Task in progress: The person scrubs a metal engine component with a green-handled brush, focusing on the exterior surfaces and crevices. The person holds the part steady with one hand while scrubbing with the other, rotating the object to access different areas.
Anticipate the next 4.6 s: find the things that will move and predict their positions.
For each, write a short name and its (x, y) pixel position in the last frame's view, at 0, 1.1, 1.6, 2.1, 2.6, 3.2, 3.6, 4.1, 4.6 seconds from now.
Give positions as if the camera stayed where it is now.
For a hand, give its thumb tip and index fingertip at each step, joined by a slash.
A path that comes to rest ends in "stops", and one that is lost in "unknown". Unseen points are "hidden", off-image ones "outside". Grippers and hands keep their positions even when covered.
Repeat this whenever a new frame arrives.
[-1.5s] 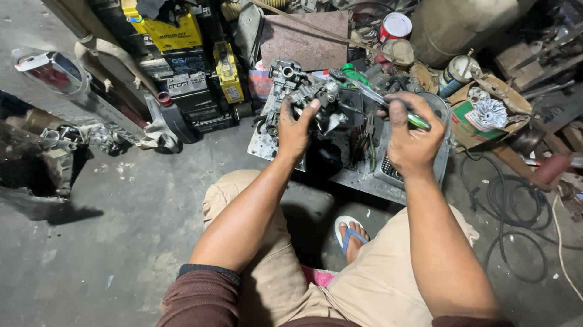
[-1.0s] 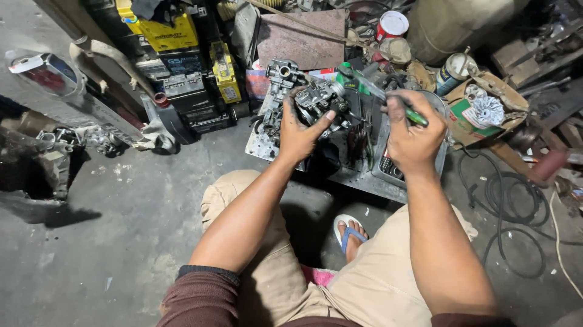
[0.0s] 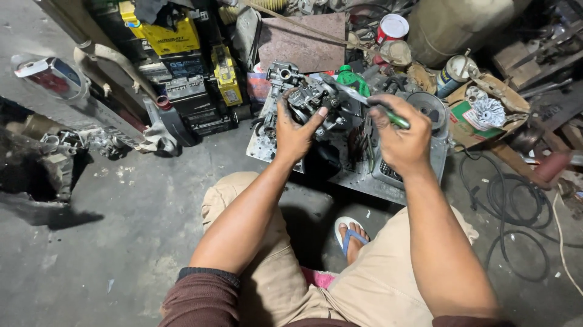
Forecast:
metal carburetor: (313, 104) (320, 105) (327, 107) (325, 107) (308, 105) stops
green-handled brush: (366, 101) (372, 100) (379, 104) (387, 107) (374, 103) (378, 101) (377, 100) (380, 98) (388, 99)
left hand: (327, 107)/(296, 87) (335, 118)/(304, 88) (343, 129)/(312, 88) (342, 126)/(308, 87) (285, 95)/(297, 100) (270, 92)/(302, 101) (272, 89)/(304, 101) (268, 95)/(296, 104) (269, 87)/(301, 100)
right hand: (374, 106)/(370, 104) (383, 101)/(376, 101) (395, 99)/(383, 104) (409, 100)/(393, 107) (402, 98)/(388, 106) (407, 96)/(396, 100) (405, 96)/(395, 99) (407, 93)/(397, 98) (416, 93)/(404, 97)

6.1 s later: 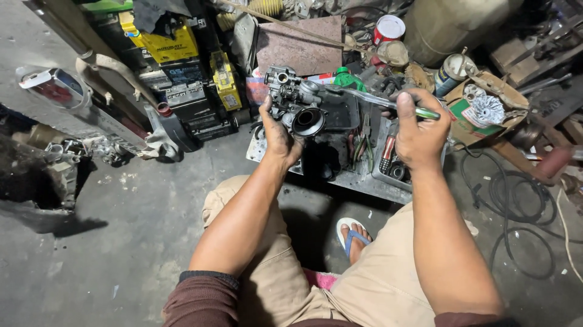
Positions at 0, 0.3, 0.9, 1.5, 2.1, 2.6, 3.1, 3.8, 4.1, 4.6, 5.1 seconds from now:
metal carburetor: (300, 109) (301, 110) (301, 112) (320, 121) (315, 89) (307, 76) (308, 71) (294, 68) (300, 66) (306, 80) (304, 79)
green-handled brush: (381, 102) (378, 101) (383, 101) (395, 110) (400, 79) (368, 87) (366, 117) (373, 100) (360, 104) stops
left hand: (263, 89)/(297, 100) (265, 88)/(299, 100) (266, 90)/(298, 101) (311, 119)/(302, 105) (315, 75)/(311, 84) (308, 64)/(307, 68) (286, 56)/(305, 61) (274, 63)/(294, 60) (285, 65)/(300, 67) (306, 81)/(294, 80) (315, 86)/(315, 85)
right hand: (408, 95)/(397, 100) (408, 95)/(397, 101) (410, 94)/(397, 99) (441, 86)/(405, 104) (417, 65)/(406, 64) (364, 92)/(368, 87) (368, 123)/(370, 113) (386, 111)/(392, 107) (377, 115)/(383, 105) (370, 116)/(372, 108) (371, 119)/(372, 111)

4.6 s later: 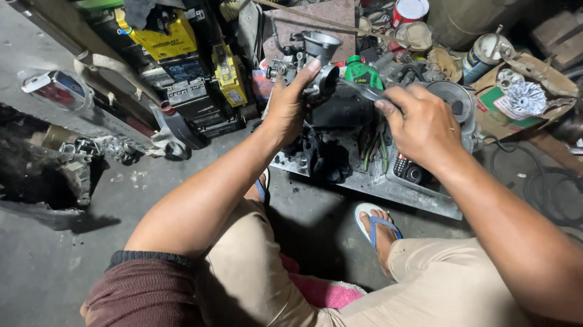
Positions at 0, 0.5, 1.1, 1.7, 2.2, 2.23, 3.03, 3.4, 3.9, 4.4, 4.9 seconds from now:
metal carburetor: (312, 67) (308, 65) (306, 67) (328, 78) (323, 78) (323, 79) (321, 78) (324, 75) (325, 71) (324, 68) (320, 65)
green-handled brush: (369, 93) (368, 92) (363, 91) (382, 81) (364, 79) (364, 78) (358, 78) (351, 76) (357, 73) (363, 70) (371, 65)
left hand: (311, 68)/(299, 68) (321, 72)/(322, 72) (309, 68)/(296, 60) (307, 58)/(332, 68) (300, 56)/(331, 67) (300, 56)/(330, 67) (298, 56)/(329, 66) (300, 54)/(325, 63) (313, 57)/(334, 59) (323, 53)/(309, 70) (293, 46)/(333, 60)
right hand: (385, 105)/(387, 96) (386, 108)/(388, 98) (379, 104)/(386, 95) (393, 93)/(400, 80) (377, 90)/(382, 80) (378, 89)/(384, 79) (375, 91)/(379, 80) (360, 87)/(364, 79) (369, 85)/(374, 80) (375, 80)/(376, 83) (380, 72)/(387, 73)

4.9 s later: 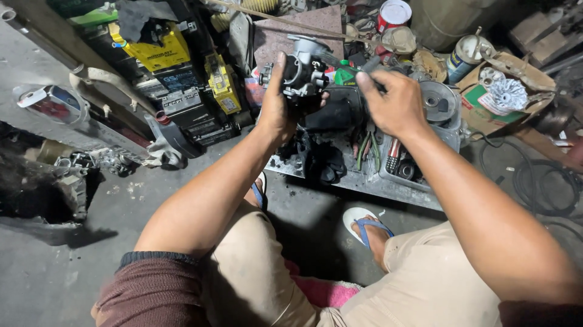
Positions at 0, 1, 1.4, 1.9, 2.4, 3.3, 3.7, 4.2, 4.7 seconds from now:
green-handled brush: (352, 71) (346, 76) (358, 77) (338, 89) (347, 97) (342, 101) (339, 93) (339, 97) (345, 100)
left hand: (276, 56)/(315, 67) (287, 68)/(283, 72) (275, 63)/(281, 64) (308, 66)/(260, 72) (324, 77)/(260, 65) (324, 82)/(276, 57) (327, 82)/(286, 64) (322, 86)/(281, 70) (329, 84)/(285, 64)
right hand: (360, 77)/(368, 77) (358, 83)/(365, 100) (369, 85)/(376, 87) (350, 97)/(363, 100) (356, 107)/(364, 91) (344, 108)/(358, 95) (350, 102)/(358, 105) (348, 108)/(351, 98) (345, 109)/(354, 100)

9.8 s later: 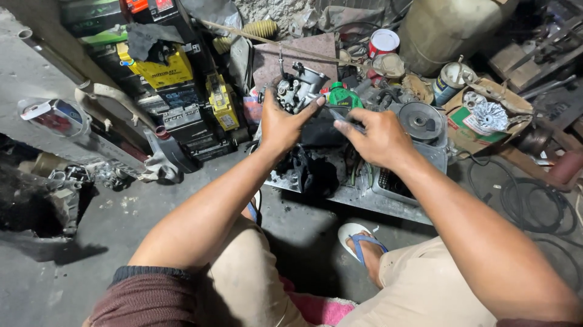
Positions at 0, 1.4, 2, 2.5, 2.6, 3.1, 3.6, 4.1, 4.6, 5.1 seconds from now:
right hand: (344, 126)/(348, 125) (355, 122)/(356, 117) (348, 130)/(352, 120) (349, 121)/(353, 127) (347, 121)/(351, 123) (347, 121)/(354, 132) (346, 124)/(354, 120) (348, 117)/(358, 120) (347, 119)/(354, 128) (346, 125)/(354, 124)

